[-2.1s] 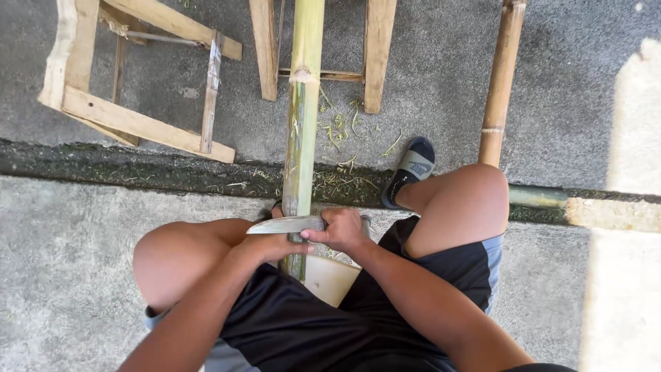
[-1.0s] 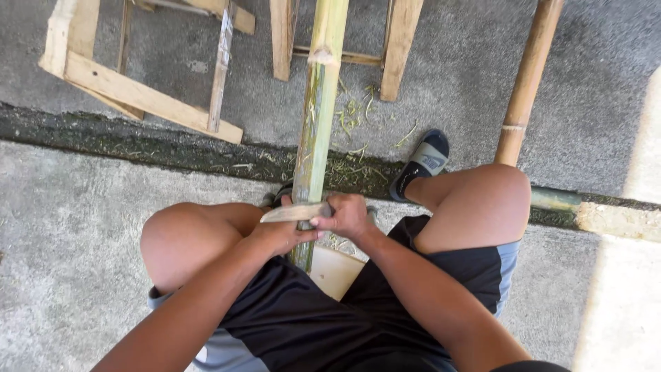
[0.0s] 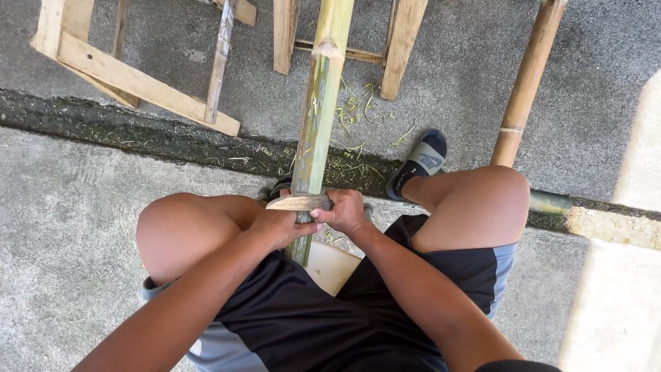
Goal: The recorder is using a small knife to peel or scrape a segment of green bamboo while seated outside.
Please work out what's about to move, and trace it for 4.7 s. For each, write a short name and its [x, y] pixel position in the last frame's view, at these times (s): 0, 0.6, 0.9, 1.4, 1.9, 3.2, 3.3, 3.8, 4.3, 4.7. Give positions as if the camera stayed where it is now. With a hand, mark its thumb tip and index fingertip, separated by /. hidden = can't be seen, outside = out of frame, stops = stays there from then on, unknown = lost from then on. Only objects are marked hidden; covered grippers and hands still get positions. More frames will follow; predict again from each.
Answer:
steel knife with dark handle: [310, 203] [309, 204] [307, 202] [304, 200] [302, 199] [299, 200] [299, 198] [301, 197] [291, 203] [294, 179]
left hand: [321, 229]/[312, 203] [321, 229]/[312, 203] [320, 229]/[312, 201] [321, 229]/[310, 201] [322, 228]/[309, 201] [324, 188]/[298, 171] [322, 185]/[297, 170] [303, 170]/[294, 157] [307, 184]/[289, 164] [312, 161]/[295, 154]
right hand: [308, 214]/[327, 206] [307, 215]/[324, 202] [305, 214]/[326, 201] [304, 213]/[328, 201] [302, 212]/[328, 198] [306, 203]/[329, 198] [305, 204]/[328, 197] [303, 206]/[329, 197] [300, 214]/[328, 207] [304, 195]/[329, 194]

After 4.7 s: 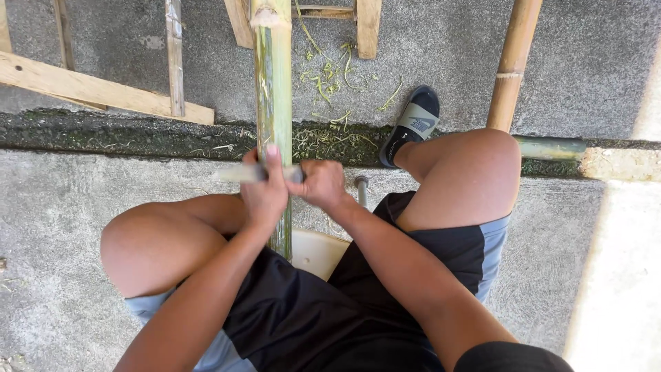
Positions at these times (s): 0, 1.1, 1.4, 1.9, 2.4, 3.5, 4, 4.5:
steel knife with dark handle: [266, 173] [265, 165] [264, 190] [264, 182] [265, 182] [265, 156] [270, 169] [364, 101]
left hand: [277, 153]/[261, 146] [277, 144]/[263, 151] [279, 161]/[265, 153] [277, 154]/[264, 155] [278, 153]/[266, 156] [279, 131]/[271, 146] [285, 145]/[267, 142] [300, 139]/[271, 137]
right hand: [280, 189]/[308, 182] [279, 181]/[308, 177] [279, 200]/[309, 192] [279, 198]/[311, 186] [280, 196]/[311, 185] [280, 169]/[311, 166] [282, 178]/[309, 176] [358, 99]/[348, 136]

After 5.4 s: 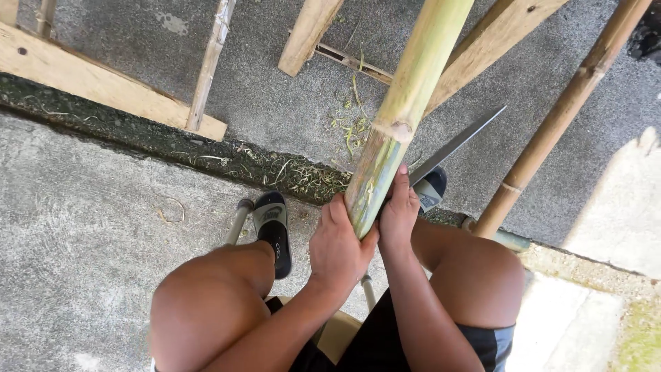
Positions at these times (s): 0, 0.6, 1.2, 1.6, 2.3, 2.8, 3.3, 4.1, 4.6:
steel knife with dark handle: [442, 155] [445, 225] [479, 256] [468, 257] [442, 256] [374, 285] [384, 302] [384, 296] [389, 277]
green bamboo pole: [380, 160] [360, 174] [367, 180] [379, 182] [390, 206] [401, 205] [393, 219] [394, 211] [392, 204]
left hand: [378, 226]/[342, 194] [378, 195]/[350, 188] [383, 198]/[364, 188] [391, 198]/[371, 188] [397, 221]/[364, 205] [360, 329]/[348, 323] [388, 290]/[374, 269] [387, 279]/[377, 253] [391, 257]/[373, 250]
right hand: [404, 170]/[380, 176] [426, 235]/[419, 261] [455, 263]/[438, 287] [449, 263]/[433, 286] [434, 258]/[421, 283] [380, 295]/[395, 297] [363, 308]/[392, 298] [366, 305]/[394, 294] [372, 296]/[399, 284]

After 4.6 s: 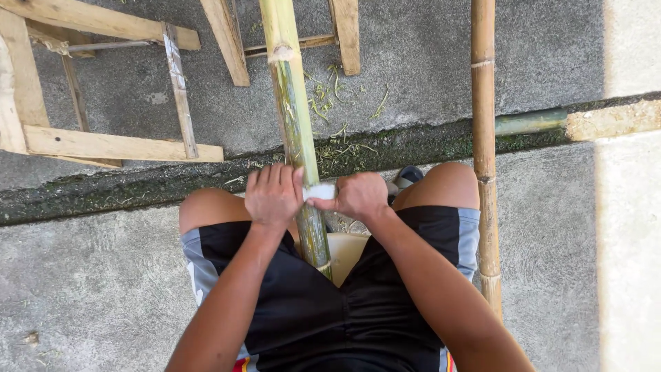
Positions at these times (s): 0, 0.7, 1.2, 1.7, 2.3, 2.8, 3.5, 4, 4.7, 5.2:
steel knife with dark handle: [320, 191] [313, 144] [307, 72] [305, 66] [313, 125] [326, 213] [322, 189] [311, 111] [306, 109] [324, 197]
green bamboo pole: [296, 132] [299, 128] [301, 131] [301, 132] [302, 150] [296, 145] [295, 137] [300, 141] [301, 141] [299, 135]
left hand: [301, 170]/[290, 172] [289, 111]/[278, 99] [280, 38]/[269, 31] [279, 23]/[270, 28] [301, 83]/[282, 83] [306, 194]/[292, 176] [300, 161]/[287, 144] [286, 72]/[275, 64] [302, 57]/[286, 47] [301, 174]/[290, 159]
right hand: [310, 211]/[348, 201] [299, 156]/[344, 154] [293, 87]/[339, 87] [287, 78]/[334, 81] [303, 130]/[340, 143] [318, 224]/[352, 212] [311, 205]/[348, 196] [295, 124]/[335, 125] [297, 113]/[331, 130] [319, 211]/[354, 200]

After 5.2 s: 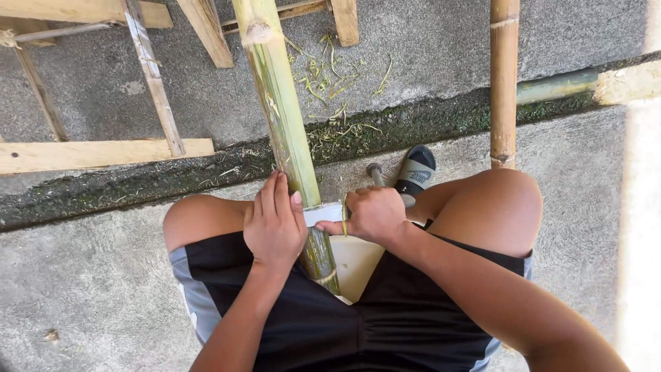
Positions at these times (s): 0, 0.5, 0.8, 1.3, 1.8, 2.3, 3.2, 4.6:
steel knife with dark handle: [323, 213] [316, 185] [317, 190] [315, 167] [315, 169] [314, 166] [306, 113] [326, 244]
green bamboo pole: [290, 139] [286, 130] [285, 138] [287, 130] [288, 124] [285, 123] [297, 142] [303, 163]
left hand: [295, 192]/[281, 173] [287, 158]/[274, 144] [290, 162]/[269, 140] [286, 141]/[264, 119] [285, 136]/[263, 115] [281, 133]/[259, 110] [271, 67]/[247, 47] [299, 221]/[281, 197]
right hand: [319, 228]/[359, 210] [310, 204]/[351, 190] [311, 206]/[353, 193] [307, 190]/[350, 178] [309, 187]/[352, 173] [306, 180]/[351, 167] [296, 121]/[346, 116] [323, 258]/[371, 242]

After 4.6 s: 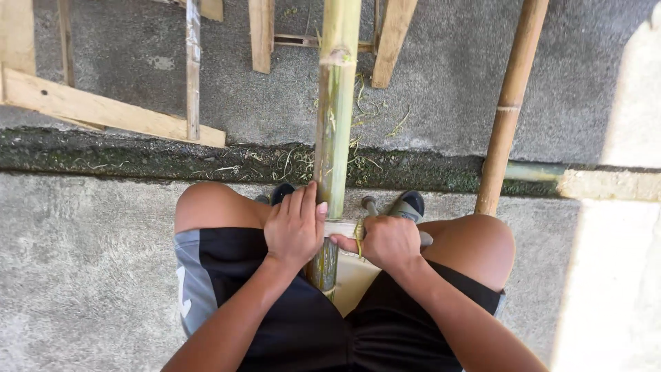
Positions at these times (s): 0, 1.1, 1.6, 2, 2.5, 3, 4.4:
steel knife with dark handle: [341, 229] [341, 181] [345, 135] [338, 99] [338, 42] [348, 87] [348, 174]
green bamboo pole: [332, 155] [327, 147] [326, 142] [323, 130] [327, 118] [334, 130] [332, 138]
left hand: [324, 203]/[312, 179] [319, 149]/[309, 135] [322, 103]/[312, 89] [317, 60]/[309, 51] [315, 3]/outside [339, 37]/[320, 20] [326, 141]/[314, 125]
right hand: [334, 242]/[375, 237] [327, 195]/[373, 196] [329, 153]/[380, 163] [322, 112]/[378, 119] [320, 59]/[380, 69] [334, 95]/[367, 125] [334, 187]/[382, 192]

